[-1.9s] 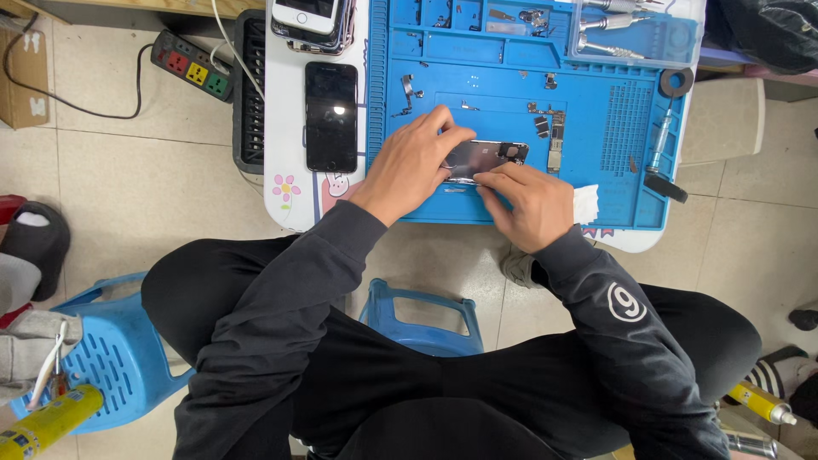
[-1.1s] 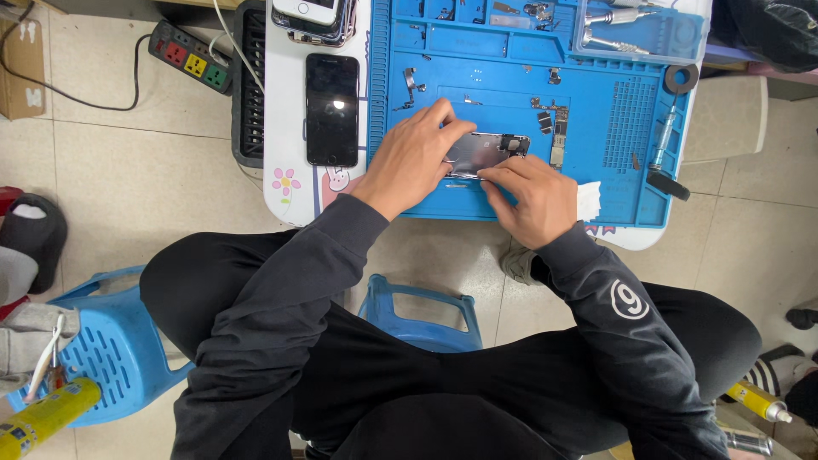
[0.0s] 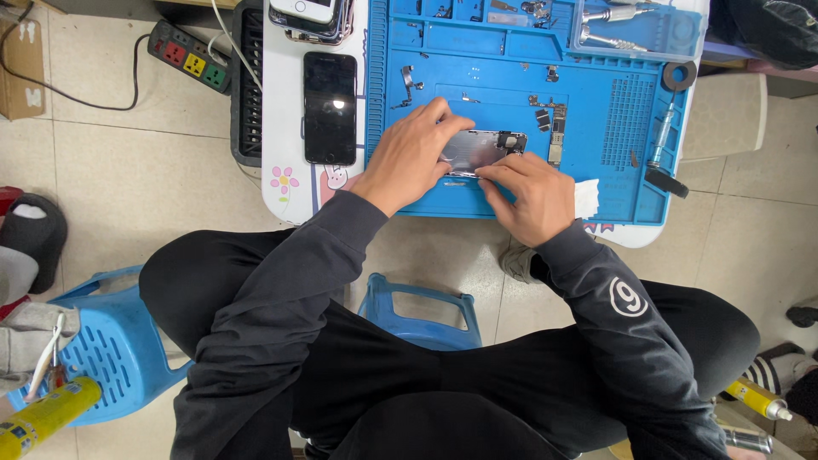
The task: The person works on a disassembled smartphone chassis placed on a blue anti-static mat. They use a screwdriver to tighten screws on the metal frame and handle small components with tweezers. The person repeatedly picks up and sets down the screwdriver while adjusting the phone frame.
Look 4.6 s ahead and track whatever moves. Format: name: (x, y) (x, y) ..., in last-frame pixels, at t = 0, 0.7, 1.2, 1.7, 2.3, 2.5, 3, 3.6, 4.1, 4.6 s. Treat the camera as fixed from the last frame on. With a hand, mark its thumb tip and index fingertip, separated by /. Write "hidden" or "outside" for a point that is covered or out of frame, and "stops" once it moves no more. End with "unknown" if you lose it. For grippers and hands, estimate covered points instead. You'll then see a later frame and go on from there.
right hand: (485, 174)/(481, 174) (488, 184)/(480, 179) (490, 180)/(482, 178) (477, 179)/(471, 178) (474, 182)/(472, 177) (471, 182)/(473, 180) (472, 182)/(472, 179) (488, 186)/(487, 172) (481, 187)/(479, 177) (479, 190)/(476, 182)

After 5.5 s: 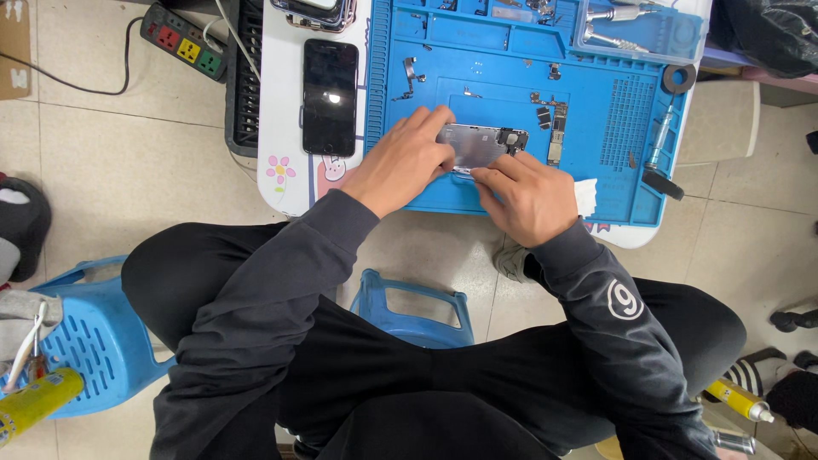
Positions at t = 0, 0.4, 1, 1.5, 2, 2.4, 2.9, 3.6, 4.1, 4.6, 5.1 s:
left hand: (445, 167)/(440, 169) (444, 168)/(435, 173) (441, 166)/(433, 179) (442, 167)/(434, 180) (442, 163)/(431, 176) (444, 164)/(436, 177) (442, 161)/(433, 175) (443, 160)/(430, 177) (443, 160)/(437, 173) (436, 174)/(479, 118) (448, 167)/(458, 146)
right hand: (480, 183)/(477, 175) (491, 179)/(490, 170) (493, 177)/(487, 170) (490, 179)/(485, 173) (491, 171)/(484, 170) (490, 174)/(484, 172) (503, 177)/(501, 166) (484, 195)/(488, 188) (465, 185)/(460, 176) (472, 188)/(461, 177) (476, 188)/(461, 174)

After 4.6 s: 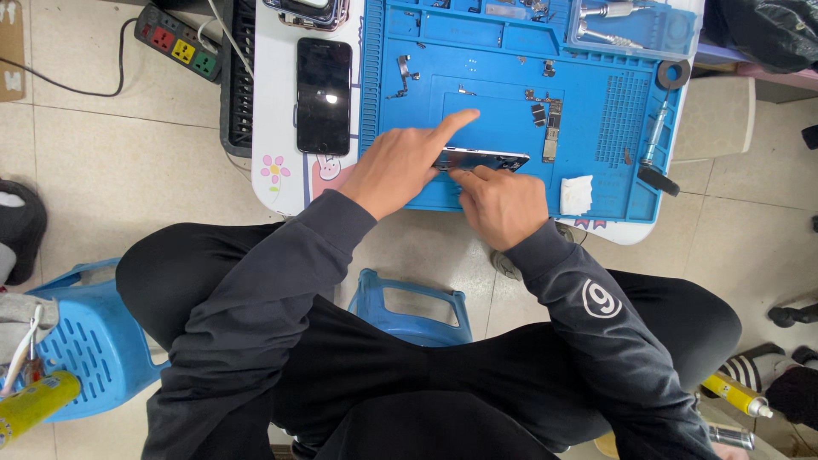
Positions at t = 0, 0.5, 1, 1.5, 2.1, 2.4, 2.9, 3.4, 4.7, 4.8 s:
silver smartphone chassis: (481, 160) (480, 157) (475, 159) (487, 142) stops
light blue precision screwdriver: (657, 129) (657, 129) (657, 129) (657, 129) (661, 123) (668, 125) (724, 91) (681, 91) (548, 108) (547, 108)
left hand: (431, 172)/(472, 115) (443, 165)/(453, 144) (441, 163)/(453, 148) (462, 139)/(465, 132) (455, 147)/(455, 138) (453, 147)/(458, 134) (453, 150)/(467, 128) (464, 153)/(469, 128) (489, 130)/(494, 115) (490, 129)/(495, 117)
right hand: (467, 186)/(455, 175) (471, 186)/(455, 172) (506, 157)/(499, 136) (514, 150)/(520, 133) (647, 136)/(673, 123) (658, 139)/(671, 115) (712, 83)/(702, 88) (672, 82)/(655, 92) (537, 96)/(525, 108) (538, 98)/(527, 108)

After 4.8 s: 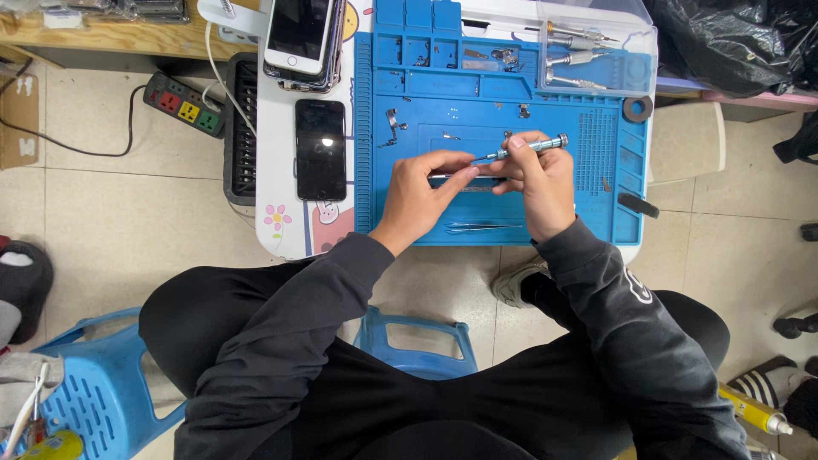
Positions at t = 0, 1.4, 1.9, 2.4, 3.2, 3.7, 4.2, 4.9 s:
silver smartphone chassis: (470, 180) (470, 183) (471, 183) (469, 184) (460, 182) stops
light blue precision screwdriver: (521, 148) (520, 153) (517, 154) (519, 151) (490, 166) (483, 166) stops
left hand: (473, 169)/(477, 158) (464, 167)/(473, 163) (470, 174)/(468, 158) (438, 196)/(455, 176) (441, 192)/(450, 174) (443, 189)/(454, 169) (443, 189)/(457, 165) (442, 188)/(458, 161)
right hand: (514, 140)/(505, 148) (507, 144)/(501, 153) (506, 144)/(500, 153) (537, 135)/(506, 149) (471, 160)/(478, 167) (467, 159)/(472, 169) stops

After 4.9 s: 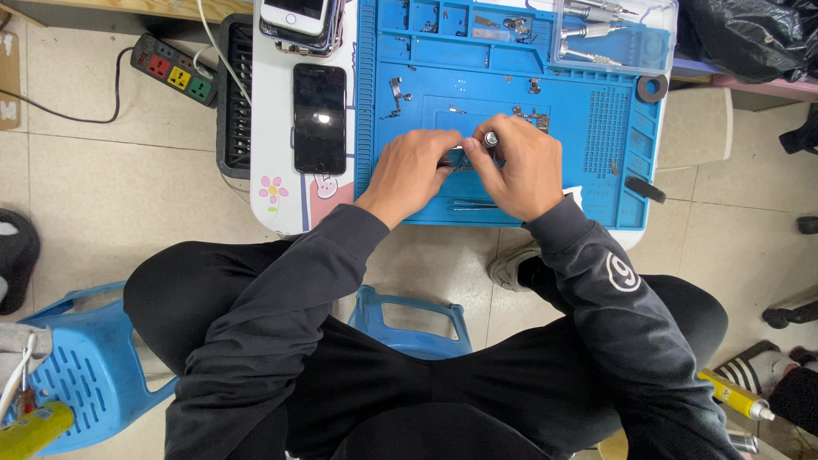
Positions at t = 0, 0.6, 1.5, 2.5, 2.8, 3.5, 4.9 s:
left hand: (448, 164)/(465, 135) (447, 164)/(465, 136) (450, 164)/(455, 145) (455, 162)/(446, 149) stops
right hand: (472, 135)/(478, 144) (471, 136)/(478, 145) (466, 134)/(477, 144) (469, 139)/(475, 137) (468, 134)/(470, 132) (470, 134)/(473, 134) (468, 133)/(464, 121)

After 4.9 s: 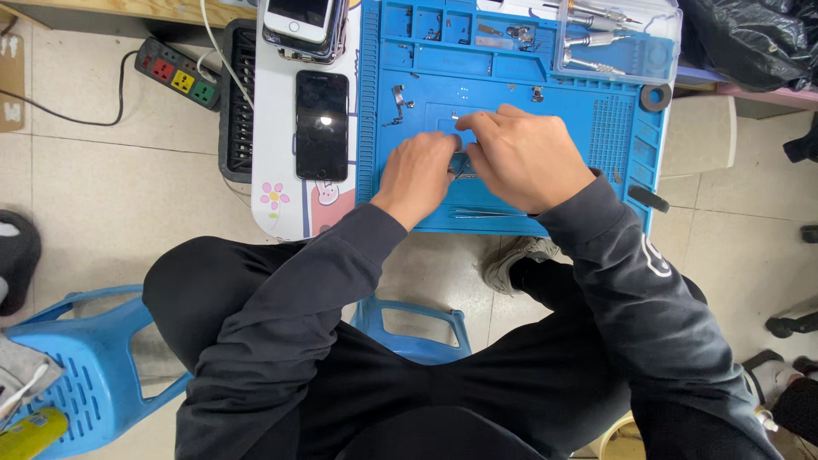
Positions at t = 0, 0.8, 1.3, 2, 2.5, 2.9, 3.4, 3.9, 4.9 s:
silver smartphone chassis: (464, 165) (453, 165) (454, 168) (459, 167) (482, 159) (478, 156) (478, 140) (470, 142) (480, 149)
light blue precision screwdriver: hidden hidden hidden hidden (602, 144) (572, 158) (508, 188) (508, 186) (508, 202)
left hand: (449, 170)/(444, 159) (435, 171)/(432, 163) (437, 173)/(438, 162) (440, 169)/(440, 155) (414, 160)/(441, 160) (450, 156)/(446, 140) (461, 134)/(466, 137) (457, 136)/(463, 132) (462, 142)/(475, 144)
right hand: (470, 141)/(467, 130) (463, 141)/(458, 132) (470, 141)/(470, 138) (464, 146)/(456, 126) (646, 120)/(609, 138) (563, 149)/(549, 137) (483, 174)/(479, 167) (475, 169)/(470, 173) (473, 185)/(470, 186)

